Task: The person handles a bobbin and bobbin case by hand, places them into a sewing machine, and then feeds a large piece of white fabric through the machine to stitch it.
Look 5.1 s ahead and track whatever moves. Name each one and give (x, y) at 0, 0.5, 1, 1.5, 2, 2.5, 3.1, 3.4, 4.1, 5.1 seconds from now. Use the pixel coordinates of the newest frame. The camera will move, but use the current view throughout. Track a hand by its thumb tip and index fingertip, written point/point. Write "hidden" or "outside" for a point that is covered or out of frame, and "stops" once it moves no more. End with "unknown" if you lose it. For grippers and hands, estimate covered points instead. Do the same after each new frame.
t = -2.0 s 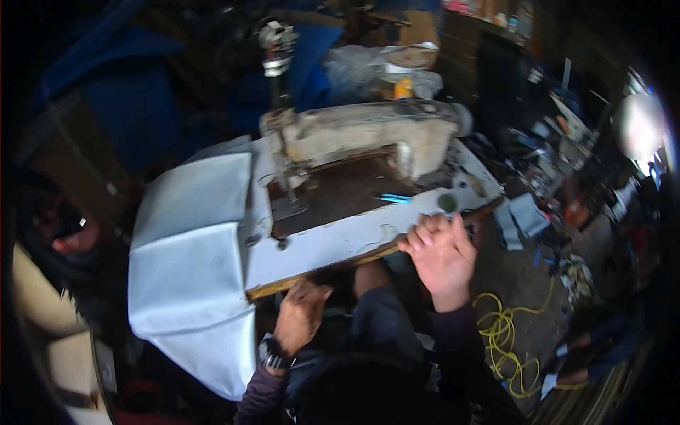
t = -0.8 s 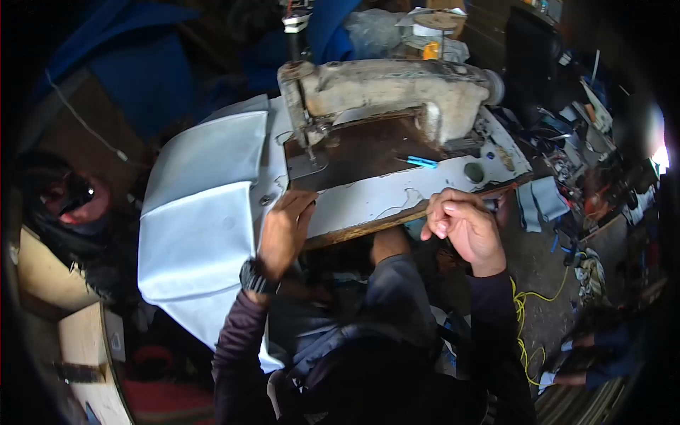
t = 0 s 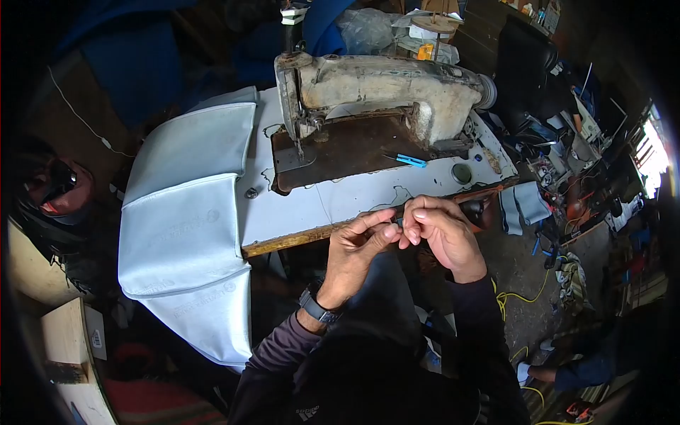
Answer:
small metal bobbin: (397, 221) (388, 236) (390, 224) (393, 227) (398, 226) (397, 227) (374, 233) (379, 236) (408, 250) (393, 249)
left hand: (387, 230)/(391, 213) (383, 246)/(382, 232) (363, 219)/(383, 216) (369, 222)/(391, 220) (371, 219)/(393, 219) (389, 234)/(393, 217) (369, 239)/(367, 228) (375, 244)/(374, 231) (401, 257)/(403, 244) (390, 253)/(390, 243)
right hand: (420, 210)/(410, 227) (398, 217)/(388, 210) (404, 230)/(395, 222) (408, 219)/(400, 210) (407, 223)/(399, 215) (410, 223)/(403, 213) (388, 252)/(392, 251) (398, 256)/(398, 253) (427, 237)/(435, 233) (490, 154)/(491, 146)

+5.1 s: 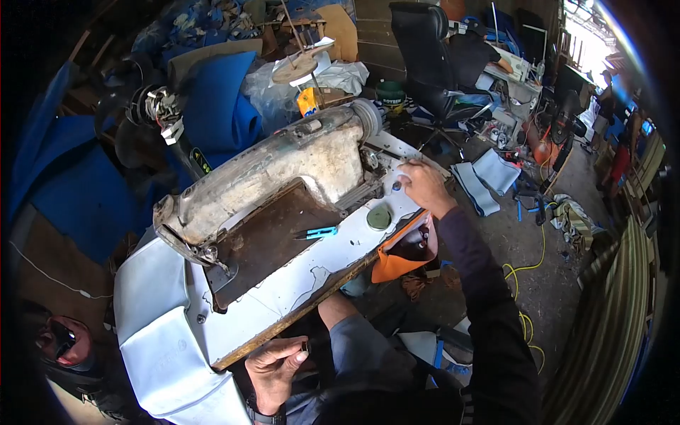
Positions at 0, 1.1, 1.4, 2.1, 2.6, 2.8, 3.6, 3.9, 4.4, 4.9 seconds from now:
small metal bobbin: (306, 347) (295, 354) (299, 352) (305, 345) (300, 351) (283, 351) (276, 352) (290, 361) hidden hidden
left hand: (305, 352)/(300, 344) (295, 361)/(288, 352) (298, 359)/(293, 349) (299, 355)/(291, 342) (297, 363)/(294, 353) (282, 363)/(275, 352) (276, 362)/(271, 354) (286, 370)/(277, 347) (301, 360)/(294, 323) (348, 348)/(350, 335)
right hand: (405, 178)/(402, 168) (442, 158)/(443, 152) (419, 242)/(420, 238) (319, 381)/(312, 378) (294, 344)/(291, 339) (294, 369)/(296, 365) (293, 372)/(301, 368) (307, 356)/(296, 344) (330, 386)/(327, 371) (473, 207)/(468, 213)

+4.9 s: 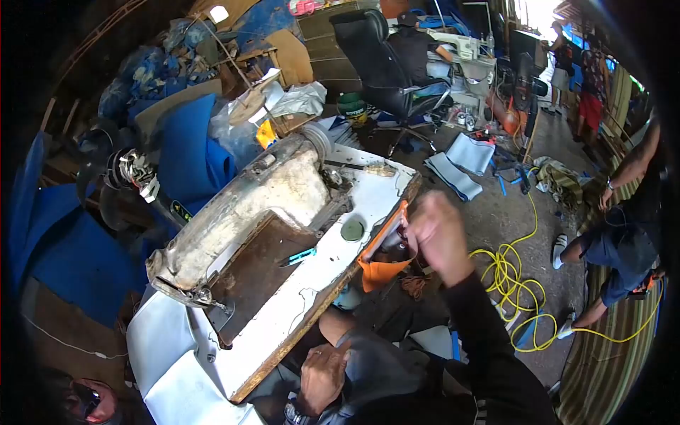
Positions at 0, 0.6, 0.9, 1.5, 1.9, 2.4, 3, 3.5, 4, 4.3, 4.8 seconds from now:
small metal bobbin: hidden (352, 159) (345, 164) (343, 167) (343, 170) stops
left hand: (347, 357)/(346, 345) (356, 368)/(360, 357) (352, 376)/(354, 365) (354, 372)/(355, 361) (356, 370)/(359, 360) (370, 375)/(371, 367) (374, 378)/(375, 371) (353, 384)/(356, 373) (348, 386)/(348, 377) (359, 390)/(357, 380) (359, 391)/(357, 382)
right hand: (432, 198)/(428, 205) (350, 157)/(352, 161) (345, 163)/(346, 165) (346, 166)/(343, 166) (322, 169)/(347, 171) (354, 168)/(356, 172) (344, 177)/(355, 170) (363, 170)/(364, 178) (363, 170)/(364, 177) (366, 171)/(365, 172) (370, 168)/(369, 172)

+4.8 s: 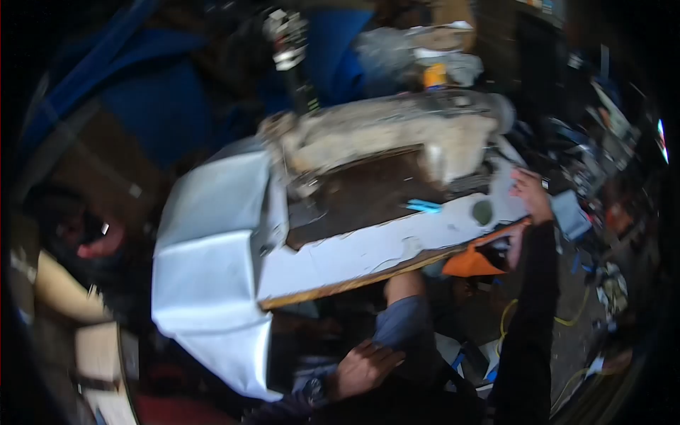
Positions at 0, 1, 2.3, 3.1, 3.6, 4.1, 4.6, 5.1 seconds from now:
left hand: (395, 365)/(401, 355) (408, 364)/(409, 357) (405, 367)/(409, 360) (404, 367)/(408, 362) (408, 366)/(410, 361) (407, 368)/(411, 362) (408, 368)/(413, 362) (416, 374)/(414, 371)

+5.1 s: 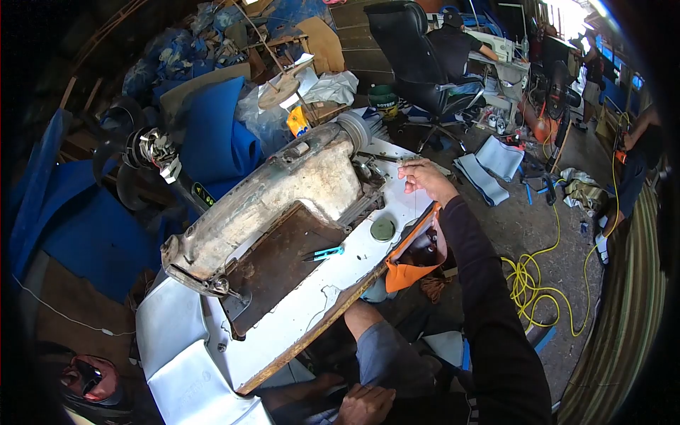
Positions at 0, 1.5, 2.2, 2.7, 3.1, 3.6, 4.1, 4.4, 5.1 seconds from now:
left hand: (394, 396)/(391, 394) (395, 397)/(392, 393) (395, 397)/(392, 392) (395, 397)/(393, 392) (396, 396)/(394, 392) (397, 397)/(394, 392) (394, 393)/(392, 388) (392, 389)/(391, 383) (379, 389)/(381, 384)
right hand: (400, 169)/(399, 175) (399, 170)/(398, 175) (399, 168)/(399, 175) (399, 169)/(400, 175) (398, 169)/(399, 175) (399, 170)/(400, 176) (396, 167)/(396, 174) (385, 166)/(386, 172) (374, 160)/(377, 162)

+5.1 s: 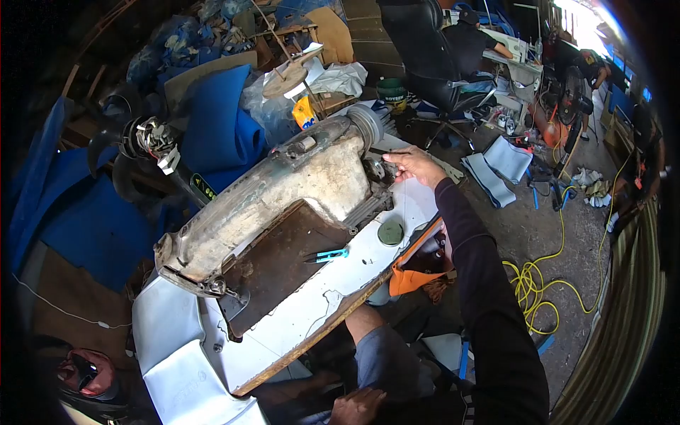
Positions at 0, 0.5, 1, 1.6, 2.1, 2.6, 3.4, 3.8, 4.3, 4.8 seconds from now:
small metal bobbin: (386, 164) (398, 150) (358, 226) (262, 388) (265, 394) (266, 397) hidden hidden hidden hidden
metal bobbin case: (218, 347) (218, 347) (218, 347) (255, 367) (269, 388) (274, 390) (292, 394) (304, 384) hidden hidden
left hand: (378, 398)/(380, 392) (379, 399)/(383, 393) (321, 405)/(314, 394) (242, 378)/(243, 364) (264, 398)/(258, 383) (269, 399)/(256, 385) (286, 404)/(278, 398) (295, 394)/(293, 387) (293, 408)/(289, 403) outside
right hand: (384, 157)/(386, 159) (395, 140)/(393, 148) (486, 153)/(475, 139) (273, 387)/(264, 379) (276, 393)/(272, 385) (278, 386)/(276, 383) (273, 385)/(275, 384) (298, 386)/(295, 390) (328, 398)/(319, 383) outside

